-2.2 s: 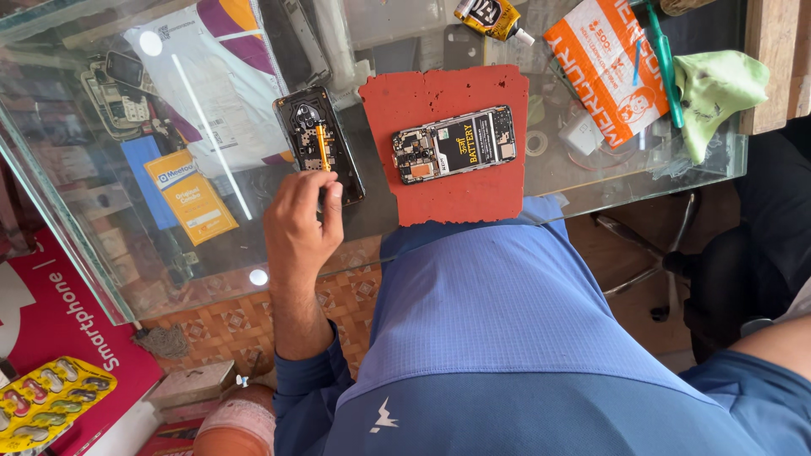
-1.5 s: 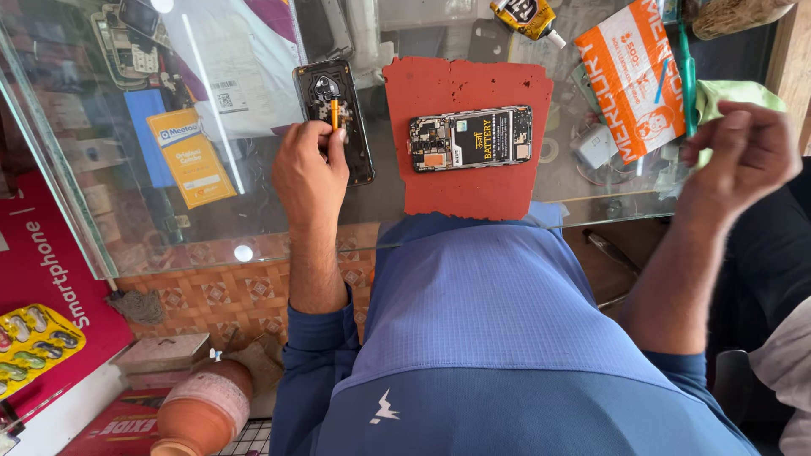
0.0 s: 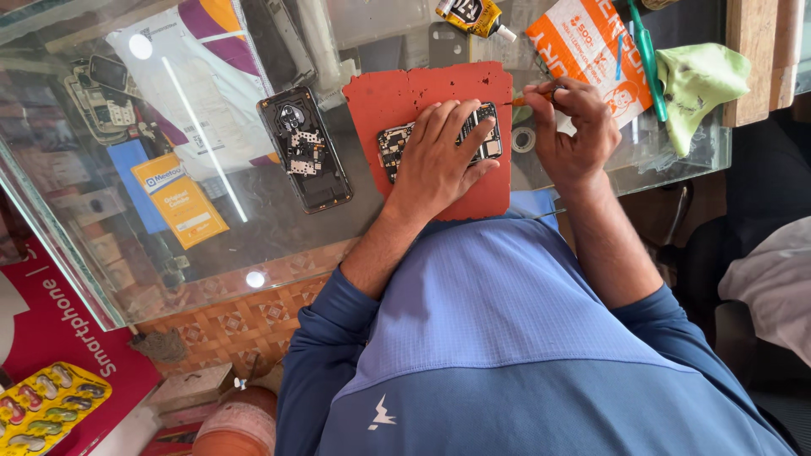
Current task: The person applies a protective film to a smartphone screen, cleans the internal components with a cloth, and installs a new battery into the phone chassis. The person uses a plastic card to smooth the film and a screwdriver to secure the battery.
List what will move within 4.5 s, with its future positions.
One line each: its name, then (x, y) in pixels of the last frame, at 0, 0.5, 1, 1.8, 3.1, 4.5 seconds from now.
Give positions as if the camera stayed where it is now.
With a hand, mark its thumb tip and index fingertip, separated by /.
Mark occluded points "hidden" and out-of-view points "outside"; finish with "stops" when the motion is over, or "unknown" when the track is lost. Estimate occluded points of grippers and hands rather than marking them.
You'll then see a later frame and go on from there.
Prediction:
small orange screwdriver: (537, 94) (532, 106) (524, 105) (506, 101) (511, 99) (527, 136)
left hand: (496, 163)/(490, 119) (501, 160)/(487, 121) (500, 160)/(485, 119) (497, 157)/(485, 120) (499, 159)/(488, 120) (498, 146)/(489, 122)
right hand: (535, 97)/(566, 91) (526, 114)/(565, 102) (513, 111)/(551, 103) (501, 110)/(536, 94) (505, 111)/(540, 96) (512, 140)/(555, 136)

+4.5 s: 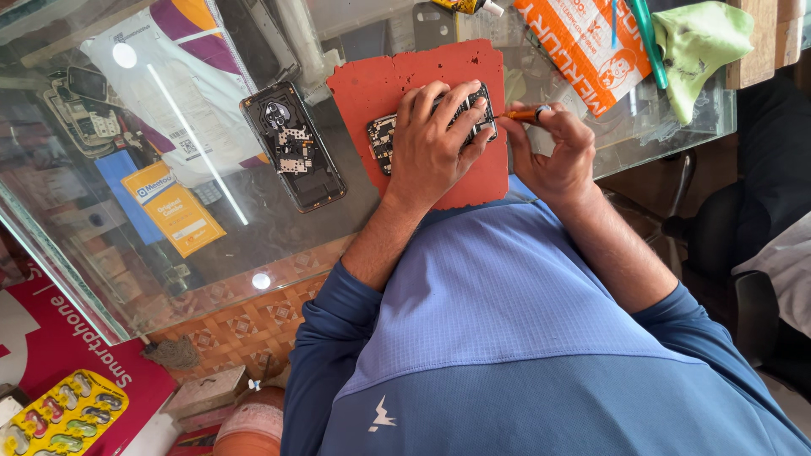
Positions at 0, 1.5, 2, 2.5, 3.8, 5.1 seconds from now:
small orange screwdriver: (520, 115) (505, 108) (507, 111) (511, 110) (522, 136) (508, 126)
left hand: (490, 129)/(479, 104) (487, 127)/(479, 102) (484, 123)/(479, 98) (481, 121)/(481, 98) (488, 126)/(479, 101) (463, 123)/(477, 96)
right hand: (504, 121)/(548, 113) (494, 114)/(531, 95) (490, 120)/(531, 102) (499, 115)/(535, 105) (502, 140)/(545, 133) (497, 135)/(533, 117)

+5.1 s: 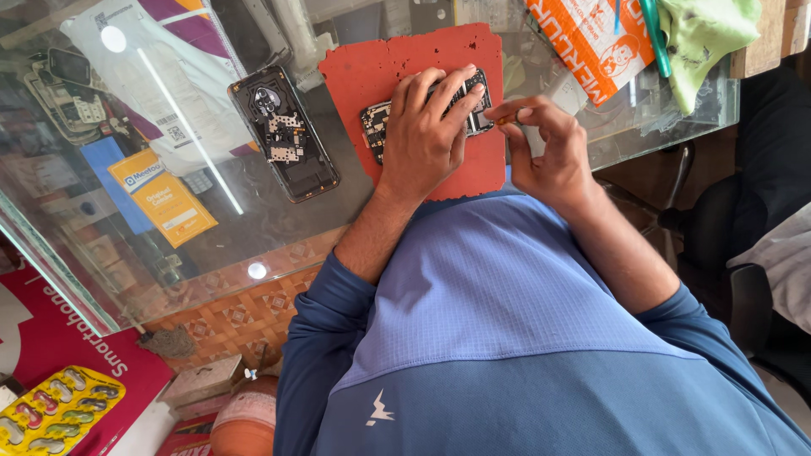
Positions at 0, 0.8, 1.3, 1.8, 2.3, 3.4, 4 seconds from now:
left hand: (460, 116)/(475, 88) (458, 114)/(474, 85) (449, 112)/(468, 84) (452, 115)/(472, 85) (450, 113)/(468, 82) (448, 117)/(468, 82) (436, 111)/(448, 69)
right hand: (496, 129)/(532, 110) (493, 132)/(534, 112) (495, 125)/(539, 114) (502, 130)/(544, 121) (502, 134)/(537, 125) stops

